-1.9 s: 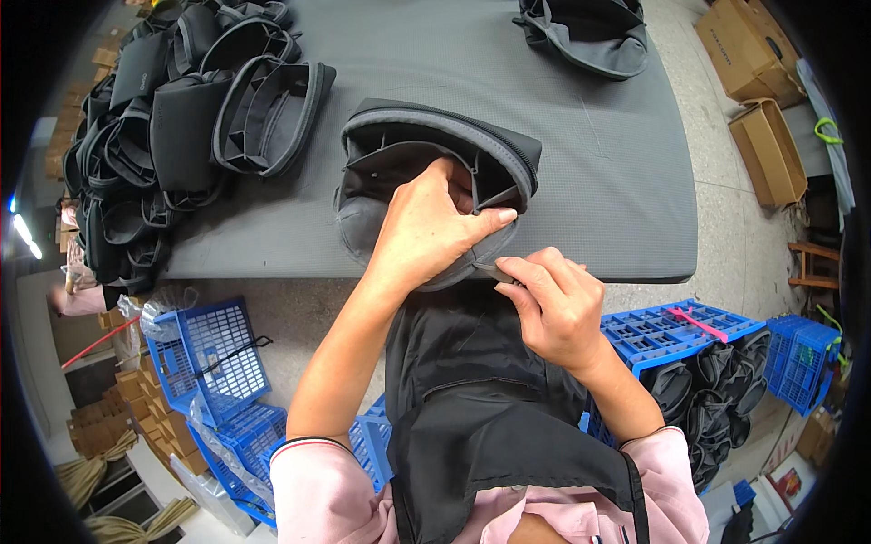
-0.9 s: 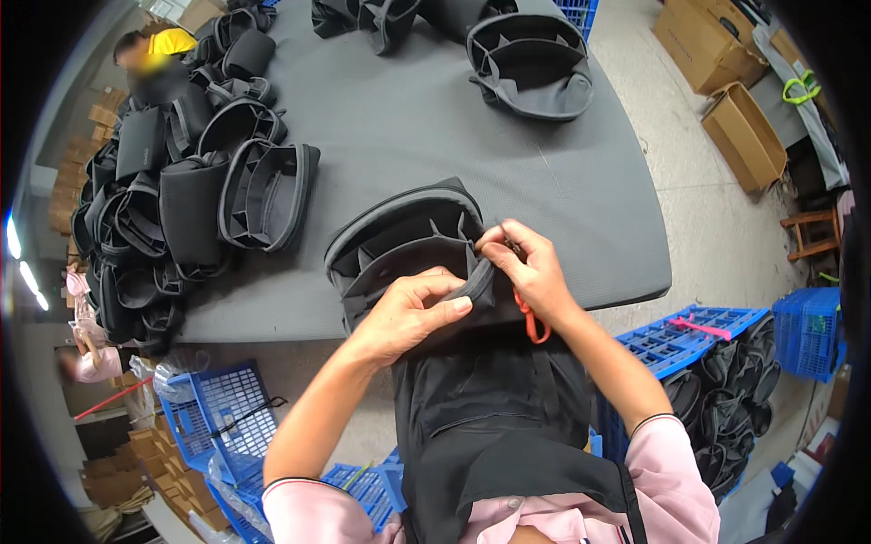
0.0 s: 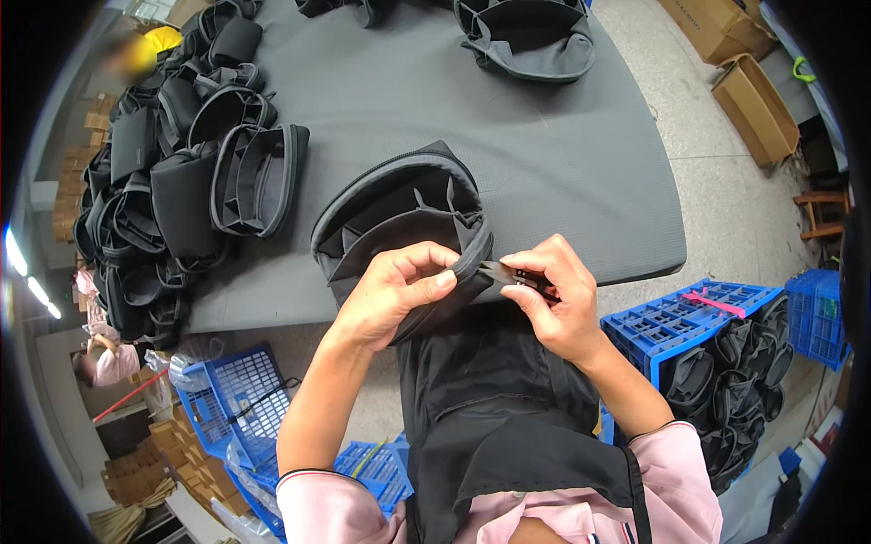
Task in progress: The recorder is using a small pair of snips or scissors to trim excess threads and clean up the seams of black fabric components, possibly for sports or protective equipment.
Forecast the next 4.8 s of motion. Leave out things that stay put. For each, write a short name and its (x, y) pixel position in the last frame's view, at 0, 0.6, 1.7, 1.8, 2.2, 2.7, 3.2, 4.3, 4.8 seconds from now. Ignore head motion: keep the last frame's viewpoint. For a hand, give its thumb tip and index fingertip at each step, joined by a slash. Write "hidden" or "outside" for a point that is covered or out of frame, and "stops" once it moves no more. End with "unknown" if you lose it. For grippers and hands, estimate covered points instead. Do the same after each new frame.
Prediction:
black zippered organizer pouch: (403, 238) (404, 238) (366, 275) (367, 275) (352, 270) (407, 250) (402, 246) (406, 244) (418, 247)
thread snips with orange cord: (514, 276) (497, 280) (449, 294) (445, 292) (486, 290) (511, 184) (548, 247) (510, 218) (526, 245)
left hand: (458, 277)/(462, 268) (458, 277)/(464, 271) (390, 323)/(409, 306) (387, 326)/(407, 304) (371, 269)/(395, 241) (472, 208)/(452, 212) (488, 215)/(461, 205) (476, 274)/(443, 252) (471, 243)/(457, 240)
right hand: (505, 284)/(512, 258) (503, 287)/(508, 266) (451, 310)/(442, 280) (450, 307)/(441, 278) (476, 314)/(478, 278) (474, 203)/(484, 185) (527, 245)/(532, 220) (478, 224)/(491, 199) (500, 249)/(511, 237)

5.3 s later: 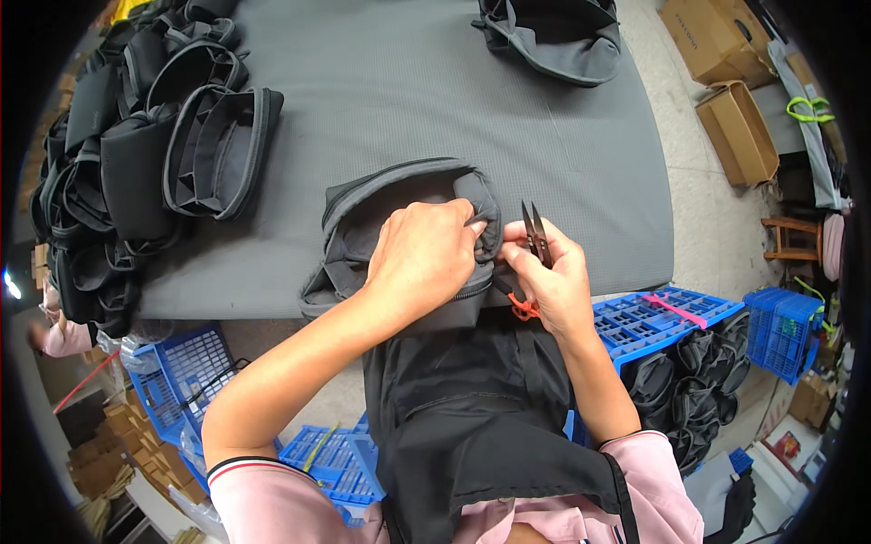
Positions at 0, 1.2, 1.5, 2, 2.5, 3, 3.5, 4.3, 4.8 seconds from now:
thread snips with orange cord: (536, 235) (547, 226) (556, 220) (523, 211) (523, 171) (526, 230) (516, 229) (614, 173) (483, 190)
left hand: (474, 226)/(450, 237) (482, 231)/(460, 239) (479, 236)/(461, 241) (480, 236)/(464, 238) (479, 238)/(461, 240) (472, 240)/(452, 242) (472, 241)/(453, 240) (473, 242)/(453, 242) (494, 260)/(467, 234)
right hand: (503, 248)/(504, 237) (513, 245)/(514, 230) (513, 248)/(513, 235) (506, 210)/(506, 194) (495, 197)/(502, 182) (521, 241)/(531, 211) (508, 238)/(520, 211) (558, 181)/(556, 190) (476, 204)/(490, 184)

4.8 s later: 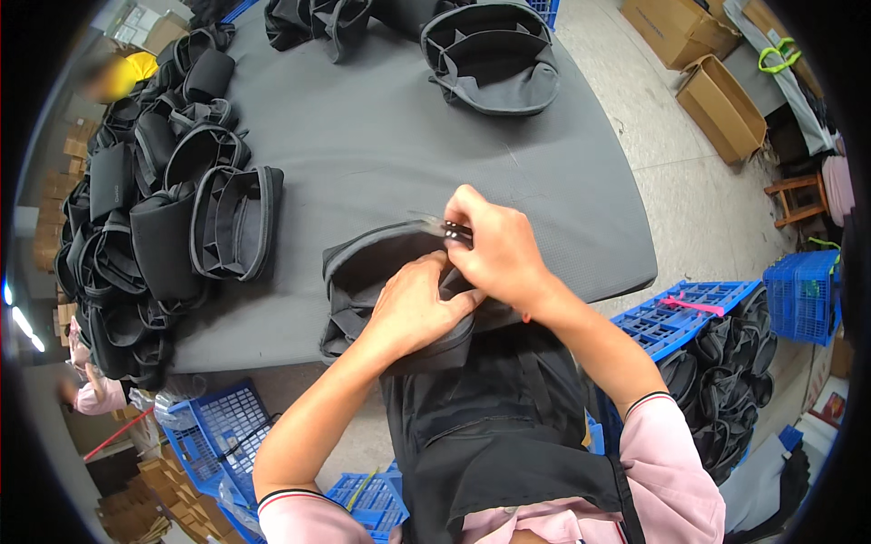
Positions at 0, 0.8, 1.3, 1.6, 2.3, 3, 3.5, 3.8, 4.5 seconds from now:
black zippered organizer pouch: (400, 292) (399, 311) (399, 317) (398, 318) (395, 319) (386, 321) (384, 313) (402, 296) (36, 253)
thread snips with orange cord: (452, 231) (480, 271) (475, 278) (490, 284) (477, 287) (488, 325) (458, 321) (476, 342) (507, 262)
left hand: (472, 289)/(450, 271) (452, 312)/(448, 285) (451, 324)/(444, 298) (450, 327)/(436, 306) (451, 331)/(426, 314) (424, 290)/(413, 284) (423, 286)/(421, 273) (416, 314)/(414, 290) (50, 266)/(64, 263)
right hand: (448, 244)/(457, 225) (476, 286)/(475, 256) (472, 293)/(470, 265) (481, 295)/(483, 268) (477, 296)/(472, 269) (480, 333)/(480, 309) (470, 330)/(466, 311) (485, 349)/(484, 341) (486, 267)/(476, 259)

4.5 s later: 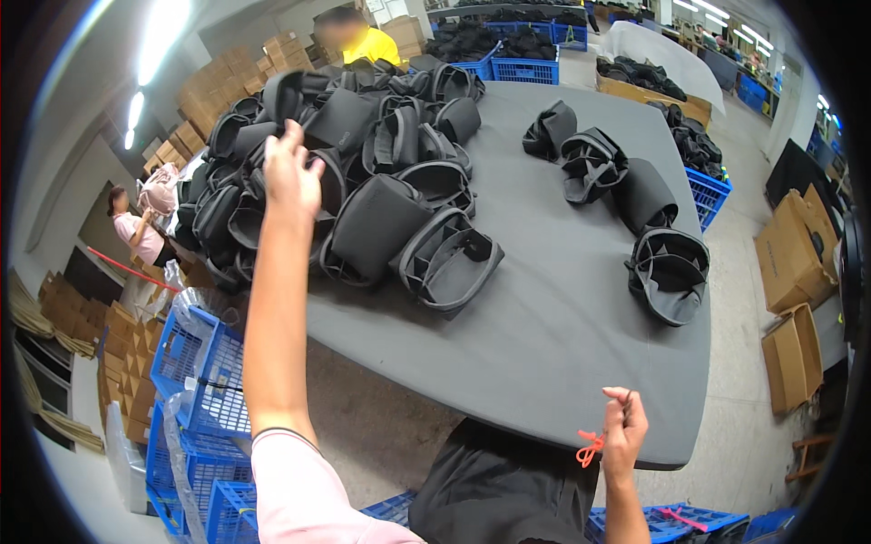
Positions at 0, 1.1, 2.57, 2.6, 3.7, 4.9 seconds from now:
black zippered organizer pouch: (668, 275) (616, 302) (550, 366) (550, 367) (559, 365) (557, 377)
thread snips with orange cord: (626, 404) (656, 342) (600, 421) (600, 422) (586, 430) (605, 411)
left hand: (295, 126)/(291, 137) (634, 365)/(626, 327) (586, 395)/(574, 395) (587, 395)/(575, 395) (593, 398)/(571, 391) (571, 432)/(563, 431)
right hand: (613, 401)/(610, 394) (640, 338)/(646, 333) (597, 430)/(609, 416) (597, 431)/(609, 417) (585, 438)/(592, 427) (584, 419)/(590, 411)

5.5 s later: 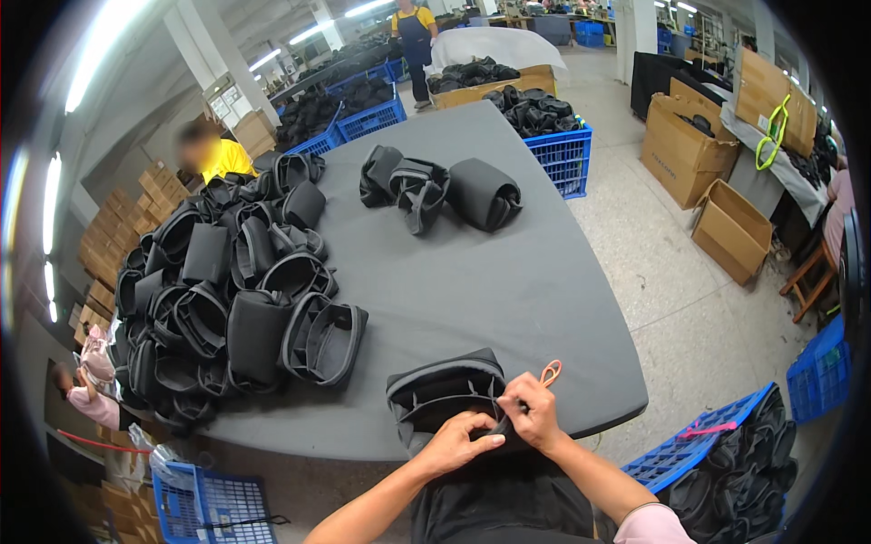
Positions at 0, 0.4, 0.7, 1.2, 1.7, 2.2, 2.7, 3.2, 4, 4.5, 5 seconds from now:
black zippered organizer pouch: (448, 401) (449, 393) (447, 389) (446, 388) (447, 386) (436, 404) (439, 409) (437, 400) (436, 387) (466, 411) (458, 406)
thread snips with orange cord: (521, 405) (527, 365) (527, 407) (518, 418) (522, 417) (507, 422) (497, 420) (499, 412) (505, 370) (523, 370) (548, 387)
left hand: (501, 436)/(496, 432) (496, 429)/(490, 428) (484, 422)/(484, 417) (490, 426)/(494, 414) (488, 426)/(489, 419) (451, 421)/(469, 424) (456, 426)/(473, 432) (450, 417)/(465, 415) (485, 396)/(477, 375) (496, 391)/(489, 389) (482, 392)/(482, 382)
right hand: (497, 399)/(513, 402) (513, 369)/(511, 380) (515, 404)/(516, 396) (514, 426)/(518, 407) (518, 424)/(521, 407) (505, 431)/(504, 415) (496, 429)/(497, 411) (505, 418)/(504, 406) (487, 372)/(493, 365) (503, 368)/(507, 364) (531, 391)/(531, 384)

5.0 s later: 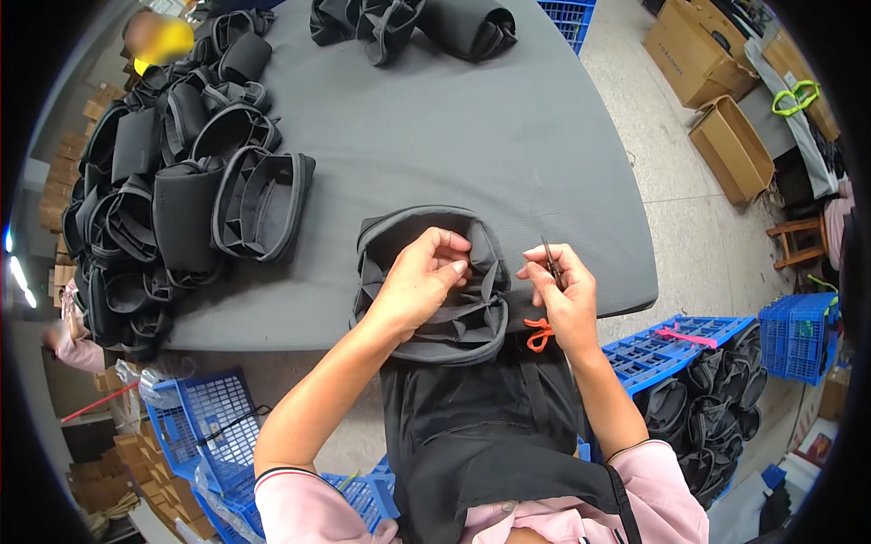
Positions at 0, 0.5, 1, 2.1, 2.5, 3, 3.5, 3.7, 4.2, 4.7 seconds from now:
black zippered organizer pouch: (433, 283) (434, 287) (437, 288) (436, 282) (446, 280) (452, 280) (453, 268) (451, 278) (453, 293) (453, 296)
thread snips with orange cord: (553, 265) (546, 293) (526, 275) (540, 259) (523, 239) (515, 227) (586, 241) (575, 268) (543, 280) (547, 285)
left hand: (465, 264)/(465, 250) (485, 256)/(469, 246) (488, 257)/(472, 247) (505, 305)/(463, 275) (518, 313)/(478, 274) (525, 307)/(493, 273) (525, 293)/(496, 266) (509, 298)/(491, 271) (500, 317)/(497, 283) (499, 321)/(492, 289)
right hand: (530, 268)/(530, 259) (534, 296)/(541, 274) (522, 283)/(530, 262) (514, 266)/(511, 265) (494, 256)/(520, 242) (528, 240)/(528, 224) (560, 243)/(564, 248) (553, 267)/(563, 251) (537, 289)/(542, 263) (535, 291)/(546, 272)

